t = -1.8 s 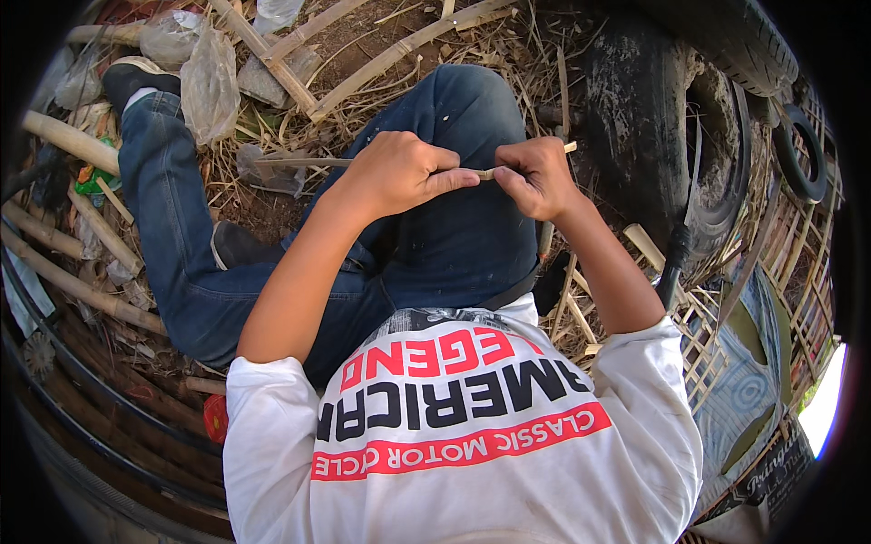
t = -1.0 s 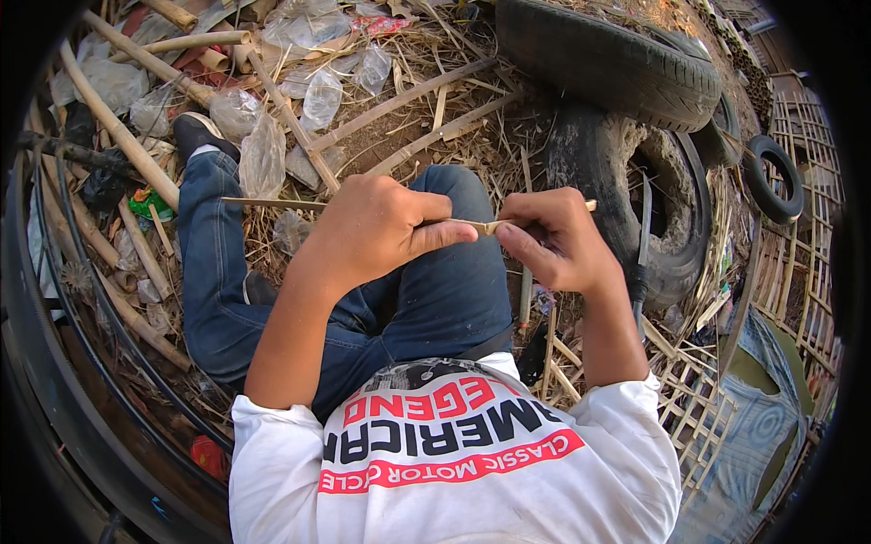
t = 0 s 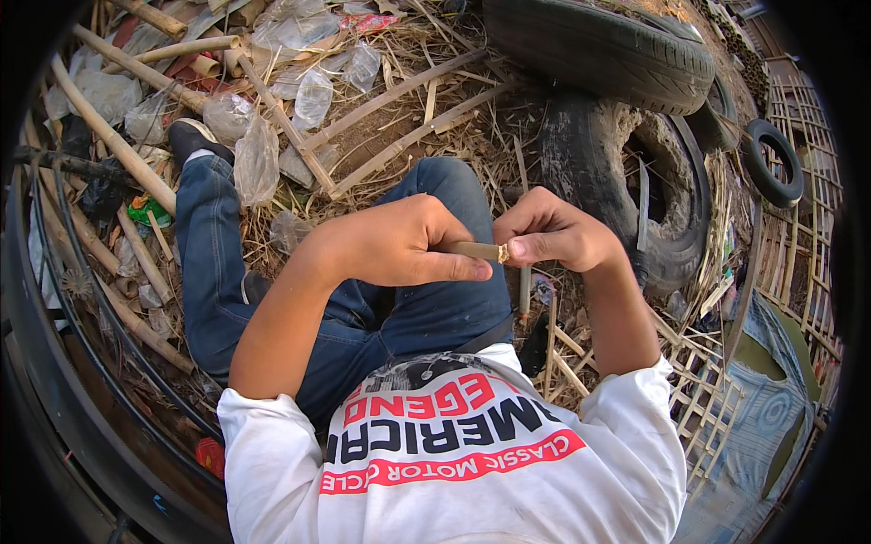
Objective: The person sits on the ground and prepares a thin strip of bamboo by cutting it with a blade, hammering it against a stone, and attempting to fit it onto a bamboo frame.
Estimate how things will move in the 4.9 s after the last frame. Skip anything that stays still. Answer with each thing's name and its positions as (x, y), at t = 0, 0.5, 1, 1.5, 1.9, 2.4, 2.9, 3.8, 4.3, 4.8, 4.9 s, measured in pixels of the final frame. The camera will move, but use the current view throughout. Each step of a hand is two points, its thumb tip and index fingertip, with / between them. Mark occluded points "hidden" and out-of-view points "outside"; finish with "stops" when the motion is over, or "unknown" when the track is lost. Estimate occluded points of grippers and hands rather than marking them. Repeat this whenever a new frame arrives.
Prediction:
short bamboo strip: (512, 250) (564, 229) (623, 217) (568, 156) (424, 112) (389, 141) (387, 138) (388, 138) (389, 136) (376, 129) (366, 128)
long thin bamboo strip: (460, 249) (304, 183) (364, 153) hidden hidden hidden hidden hidden hidden hidden hidden
left hand: (485, 277)/(432, 278) (444, 277)/(404, 254) (466, 226)/(443, 188) (570, 370)/(597, 361) (441, 190)/(438, 174) (370, 133)/(376, 142) (367, 131)/(373, 140) (372, 132)/(378, 140) (372, 129)/(378, 139) (357, 124)/(365, 130) (344, 124)/(352, 127)
right hand: (509, 256)/(522, 271) (489, 279)/(506, 280) (631, 187)/(614, 182) (607, 122)/(604, 110) (482, 125)/(482, 127) (435, 147)/(434, 149) (433, 146)/(446, 141) (433, 145)/(445, 138) (433, 144)/(443, 140) (439, 144)/(449, 137) (441, 147)/(448, 139)

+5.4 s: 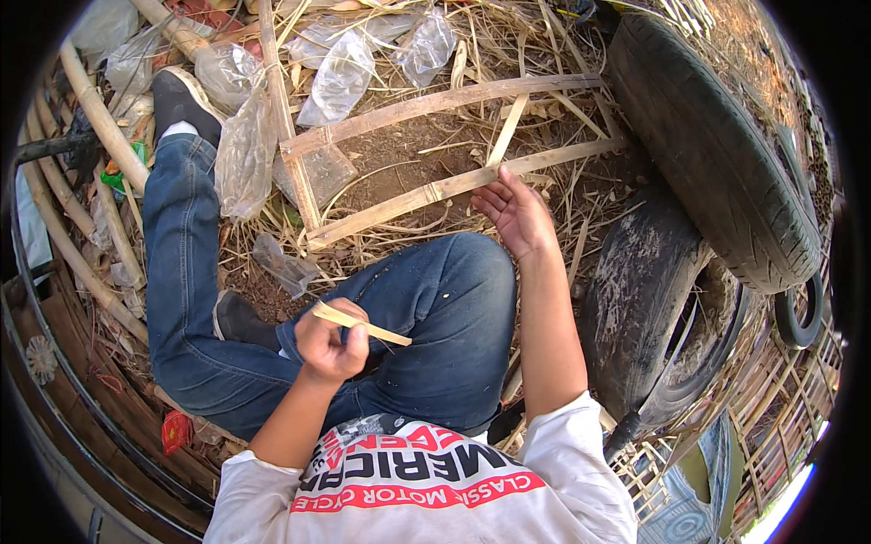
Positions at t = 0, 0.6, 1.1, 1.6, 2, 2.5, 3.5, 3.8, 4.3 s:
short bamboo strip: (362, 325) (404, 162) (416, 156) (410, 156) (406, 160) (411, 166) stops
bamboo frame: (446, 140) (444, 143) (434, 162) (433, 160) (431, 162) (436, 166) (440, 163) (442, 164) (434, 167)
left hand: (362, 321)/(355, 319) (383, 142)/(389, 150) (392, 139)/(397, 138) (387, 140)/(392, 139) (388, 147)/(391, 144) (395, 156)/(397, 154) (387, 166)/(395, 162) (377, 167)/(397, 160) (346, 242)/(342, 220)
right hand: (502, 168)/(491, 175) (505, 170)/(495, 169) (489, 185)/(484, 185) (483, 184)/(474, 186) (477, 186)/(472, 183) (484, 187)/(475, 182) stops

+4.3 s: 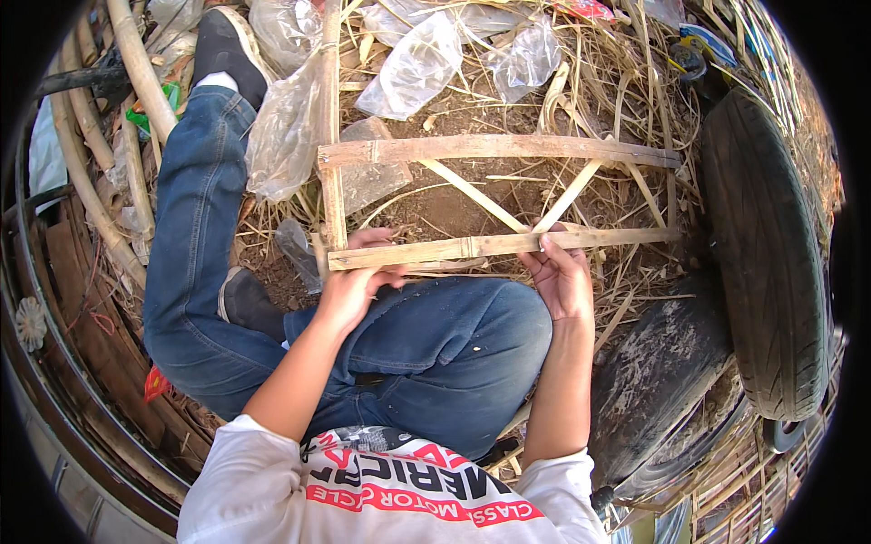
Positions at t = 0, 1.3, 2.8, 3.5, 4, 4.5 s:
bamboo frame: (497, 194) (504, 196) (516, 191) (517, 192) (524, 188) (529, 181)
left hand: (380, 252)/(382, 224) (353, 198)/(352, 163) (404, 167)/(417, 121) (412, 171)/(409, 108) (412, 170)/(417, 149) (421, 165)/(423, 142)
right hand: (544, 235)/(539, 223) (546, 236)/(543, 224) (532, 233)/(529, 221) (535, 235)/(535, 224) (544, 232)/(546, 218) (576, 253)/(579, 238)

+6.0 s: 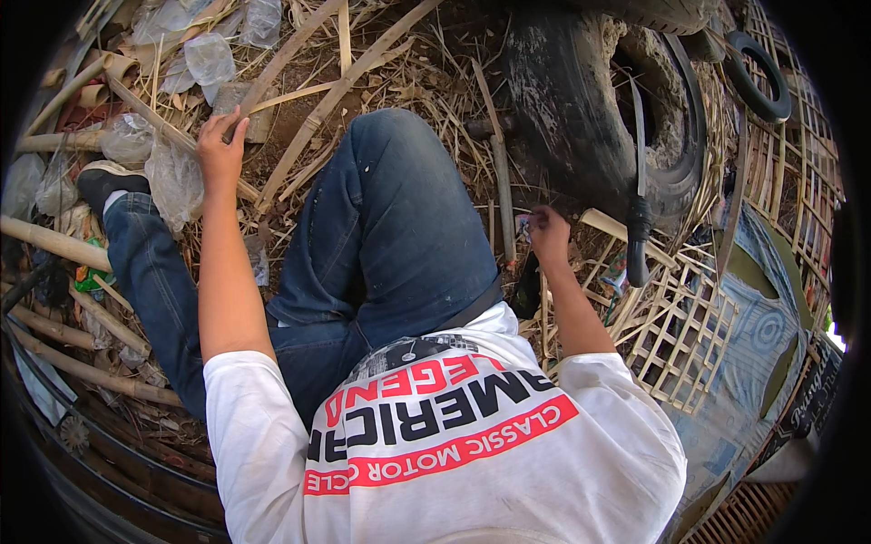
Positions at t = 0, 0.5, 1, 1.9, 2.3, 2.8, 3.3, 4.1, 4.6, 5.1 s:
small nail: hidden hidden hidden hidden hidden hidden (316, 85) (246, 105) stops
right hand: (531, 217)/(532, 210) (479, 183)/(480, 175) (470, 165)/(471, 157) (478, 177)/(477, 165) (472, 169)/(470, 155) (493, 140)/(493, 140) (317, 73)/(325, 78) (254, 105)/(248, 99) (259, 106)/(246, 103) (264, 107)/(247, 104)

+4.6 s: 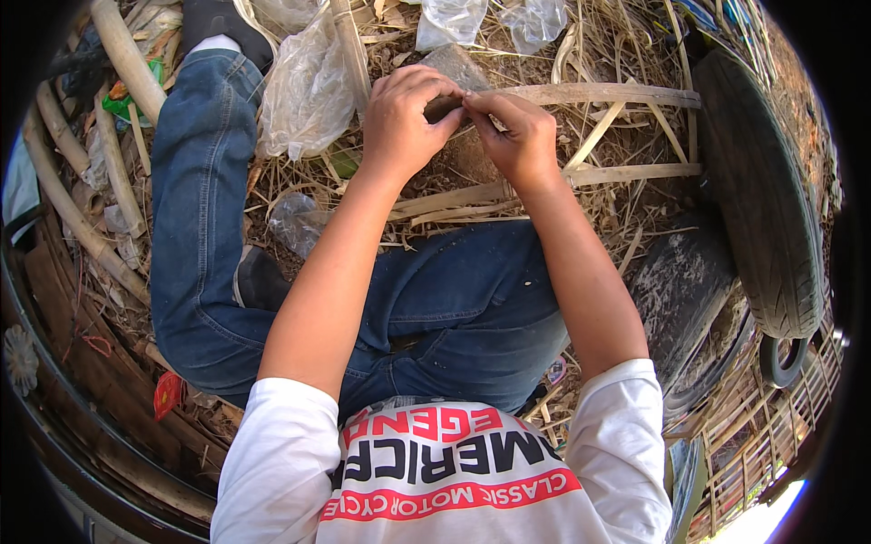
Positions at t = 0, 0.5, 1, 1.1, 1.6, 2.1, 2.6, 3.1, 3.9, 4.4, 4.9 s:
ball-peen hammer: (557, 342) (557, 342) (557, 342) (557, 342) (557, 342) (557, 342) (557, 342) (557, 342) (576, 318) (599, 334) (542, 169)
left hand: (457, 109)/(455, 92) (459, 108)/(449, 90) (459, 111)/(445, 90) (459, 110)/(447, 91) (458, 110)/(449, 93) (456, 108)/(445, 102) (462, 107)/(444, 110) (452, 103)/(430, 108) (453, 100)/(430, 105) (460, 105)/(438, 108) (458, 108)/(439, 110)
right hand: (475, 111)/(471, 97) (478, 117)/(470, 100) (475, 113)/(471, 98) (475, 113)/(470, 98) (475, 115)/(467, 101) (476, 118)/(465, 99) (519, 110)/(519, 76) (603, 298)/(612, 288) (561, 328)/(577, 322) (580, 352)/(603, 341) (536, 231)/(562, 178)

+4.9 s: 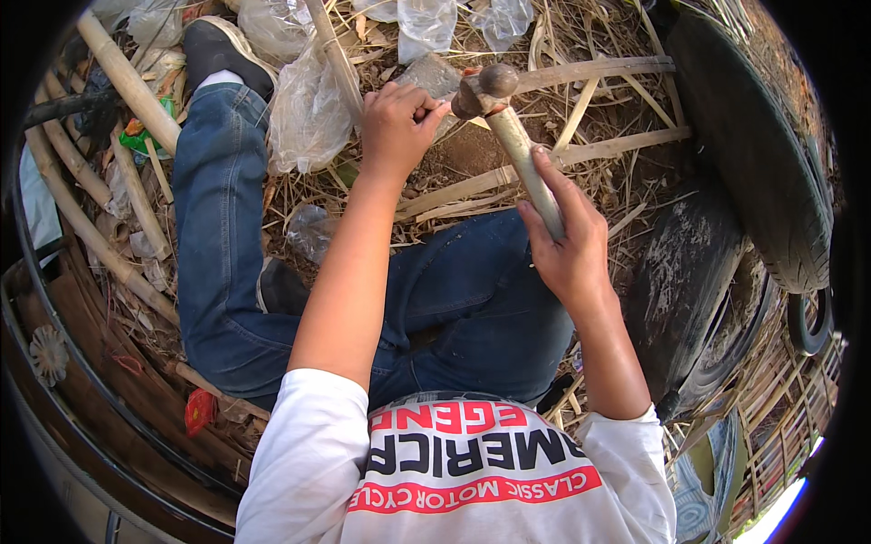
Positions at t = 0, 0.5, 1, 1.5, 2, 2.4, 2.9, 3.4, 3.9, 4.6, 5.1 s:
ball-peen hammer: (516, 147) (489, 137) (489, 138) (495, 140) (493, 138) (475, 138) (474, 142) (505, 149) (508, 139) (492, 134) (489, 133)
left hand: (445, 110)/(427, 114) (450, 109)/(431, 112) (450, 109)/(435, 110) (451, 106)/(437, 108) (454, 107)/(437, 109) (452, 106)/(436, 110) (451, 106)/(436, 108) (452, 114)/(440, 98) stops
right hand: (528, 209)/(541, 154) (499, 194)/(509, 143) (502, 194)/(512, 144) (501, 197)/(515, 149) (503, 191)/(518, 146) (500, 191)/(513, 146) (503, 195)/(511, 150) (513, 199)/(530, 156) (508, 191)/(526, 144) (501, 184)/(510, 139) (497, 187)/(506, 141)

